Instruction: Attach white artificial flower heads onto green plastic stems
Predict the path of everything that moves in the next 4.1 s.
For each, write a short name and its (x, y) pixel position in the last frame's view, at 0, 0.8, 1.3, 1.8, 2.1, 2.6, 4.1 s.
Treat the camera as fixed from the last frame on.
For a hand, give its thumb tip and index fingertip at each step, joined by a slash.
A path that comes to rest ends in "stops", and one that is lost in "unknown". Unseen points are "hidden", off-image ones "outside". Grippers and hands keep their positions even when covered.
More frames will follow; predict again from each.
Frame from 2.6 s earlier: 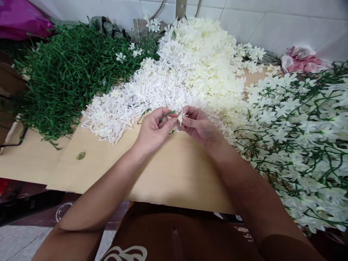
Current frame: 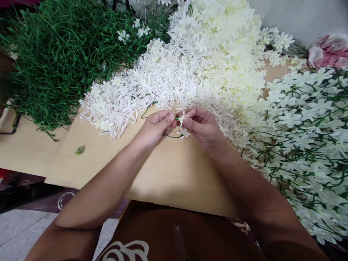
green stem with white blossom: (173, 129) (173, 135) stops
white flower head: (183, 118) (179, 128) (182, 130) (183, 126) (183, 126) (183, 123) (180, 127)
left hand: (185, 111)/(173, 126) (188, 123)/(173, 135) (187, 122)/(173, 136) (186, 119)/(178, 134) (186, 120)/(173, 133) (184, 117)/(174, 129) (185, 120)/(172, 132)
right hand: (183, 120)/(187, 120) (177, 134)/(187, 131) (181, 134)/(190, 131) (184, 129)/(186, 125) (182, 127)/(183, 124) (184, 127)/(183, 122) (177, 133)/(183, 127)

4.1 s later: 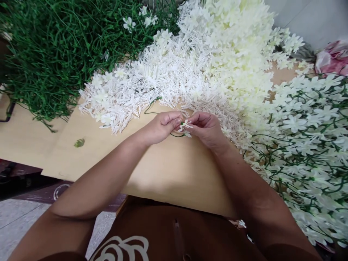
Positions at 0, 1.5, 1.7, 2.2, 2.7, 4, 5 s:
white plastic flower pin: hidden hidden hidden hidden hidden (202, 96) outside
left hand: (192, 118)/(177, 130) (190, 117)/(176, 128) (187, 119)/(177, 129) (178, 106)/(180, 112) (165, 105)/(170, 106) (197, 94)/(196, 92) (193, 82)/(196, 83)
right hand: (182, 131)/(187, 125) (180, 126)/(188, 124) (181, 126)/(189, 124) (224, 114)/(228, 113) (243, 96)/(241, 91) (203, 98)/(203, 99) (344, 49)/(340, 57)

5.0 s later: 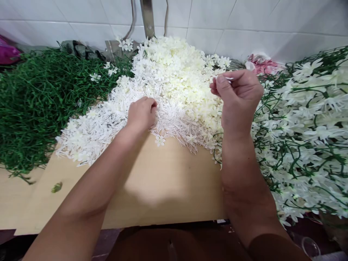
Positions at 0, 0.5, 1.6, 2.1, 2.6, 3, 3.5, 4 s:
green plastic stem: (121, 137) (121, 137) (121, 137) (121, 137) (121, 137) (121, 137) (130, 140) (137, 138)
white plastic flower pin: (228, 78) (208, 88) (159, 121) (162, 125) (162, 125) (156, 130) (155, 131) (155, 135)
white flower head: hidden (188, 102) (156, 120) (155, 123) (155, 126) (152, 131) (150, 133) (149, 137)
left hand: (154, 108)/(158, 107) (185, 107)/(188, 108) (157, 122)/(157, 117) (154, 124)/(153, 118) (150, 127)/(152, 123) (155, 132)/(151, 130) (132, 141)/(135, 139) (133, 140)/(138, 139)
right hand: (218, 76)/(220, 80) (197, 87)/(196, 92) (159, 126)/(161, 130) (156, 128)/(160, 129) (155, 129)/(162, 127) (148, 136)/(154, 127) (147, 140)/(155, 134) (148, 139)/(154, 135)

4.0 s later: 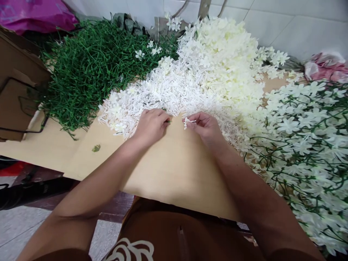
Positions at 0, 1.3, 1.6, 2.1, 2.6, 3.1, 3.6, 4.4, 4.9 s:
green plastic stem: (167, 121) (170, 132) (174, 133) (175, 140) (176, 145) (174, 142) (174, 141) (174, 140) (173, 145)
white plastic flower pin: (192, 121) (196, 121) (190, 123) (186, 128) (188, 132) (186, 130) (187, 130) (189, 128) (187, 135)
white flower head: (186, 122) (191, 124) (185, 125) (181, 130) (183, 135) (182, 132) (182, 131) (184, 129) (181, 138)
left hand: (165, 122)/(168, 123) (182, 121)/(174, 132) (184, 123)/(174, 135) (187, 127)/(175, 137) (187, 129)/(174, 140) (187, 127)/(175, 137) (189, 126)/(176, 137) (183, 127)/(176, 137) (187, 133)/(175, 143)
right hand: (186, 123)/(189, 121) (190, 126)/(193, 125) (186, 126)/(187, 126) (181, 131)/(188, 132) (181, 137)/(190, 136) (180, 133)/(188, 134) (178, 136)/(188, 132) (182, 132)/(186, 129) (180, 138)/(185, 137)

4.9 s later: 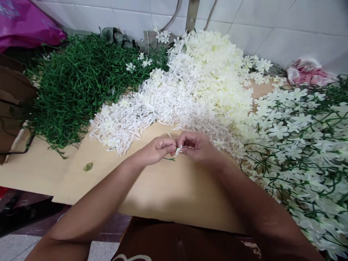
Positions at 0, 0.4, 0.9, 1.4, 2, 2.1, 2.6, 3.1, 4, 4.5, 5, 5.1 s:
green plastic stem: (170, 158) (169, 156) (157, 141) (154, 153) (156, 156) (157, 156) (158, 159) (158, 159) (158, 159) (158, 159) (163, 144) (167, 145)
white plastic flower pin: (183, 148) (179, 148) (171, 140) (170, 144) hidden hidden hidden hidden hidden hidden hidden hidden
white flower head: (178, 151) (176, 150) (167, 134) (168, 143) (169, 144) (170, 144) (171, 145) (171, 145) (171, 145) (171, 140) (172, 136) (180, 143)
white plastic flower pin: hidden hidden hidden (185, 135) (249, 111) (245, 112) (244, 118) (200, 127) (198, 133) (197, 132) (193, 138) (190, 140)
white flower head: hidden hidden hidden hidden hidden hidden (219, 86) (193, 124) (190, 131) (193, 133) (189, 139) (186, 142)
left hand: (182, 147)/(172, 156) (181, 146)/(168, 154) (167, 133)/(162, 142) (162, 133)/(162, 133) (223, 98)/(223, 96) (224, 96)/(222, 97) (216, 90)/(215, 91) (194, 127)/(189, 125) (190, 134)/(190, 131) (189, 134)/(184, 132) (162, 154)/(163, 156) (164, 149)/(164, 151)
right hand: (176, 152)/(181, 149) (175, 150)/(178, 150) (191, 137)/(192, 137) (186, 132)/(183, 134) (247, 108)/(250, 109) (243, 109)/(246, 110) (233, 113)/(233, 113) (198, 129)/(194, 123) (195, 133)/(195, 133) (192, 133)/(195, 133) (190, 140)/(189, 138) (187, 142)/(187, 140)

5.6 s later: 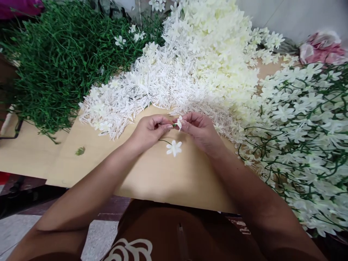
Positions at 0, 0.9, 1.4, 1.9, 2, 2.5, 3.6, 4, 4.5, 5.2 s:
green plastic stem: (166, 136) (164, 141) (165, 143) (165, 145) (166, 145) (166, 141) (164, 135) (158, 144) (179, 131) hidden
white flower head: (174, 148) (172, 154) (172, 156) (173, 157) (174, 155) (181, 148) (168, 145) (157, 156) (175, 147) hidden
white plastic flower pin: (184, 122) (179, 127) (180, 125) (178, 129) (177, 130) (180, 123) (177, 127) (177, 128) hidden hidden
white flower head: (179, 123) (174, 128) (175, 127) (173, 130) (172, 131) (176, 124) (172, 129) (171, 131) (193, 118) hidden
left hand: (175, 127)/(171, 130) (172, 126)/(169, 131) (172, 129)/(167, 133) (171, 129)/(167, 134) (171, 129)/(168, 133) (174, 124)/(171, 134) (175, 126)/(167, 138) (176, 125)/(162, 137) (173, 120)/(174, 131) (175, 130)/(177, 137)
right hand: (178, 123)/(181, 124) (170, 129)/(178, 129) (169, 129)/(177, 128) (168, 131)/(177, 131) (168, 131)/(177, 131) (173, 124)/(178, 124) (167, 132)/(174, 130) (167, 132)/(175, 131) (206, 117)/(208, 121) (170, 40)/(170, 29)

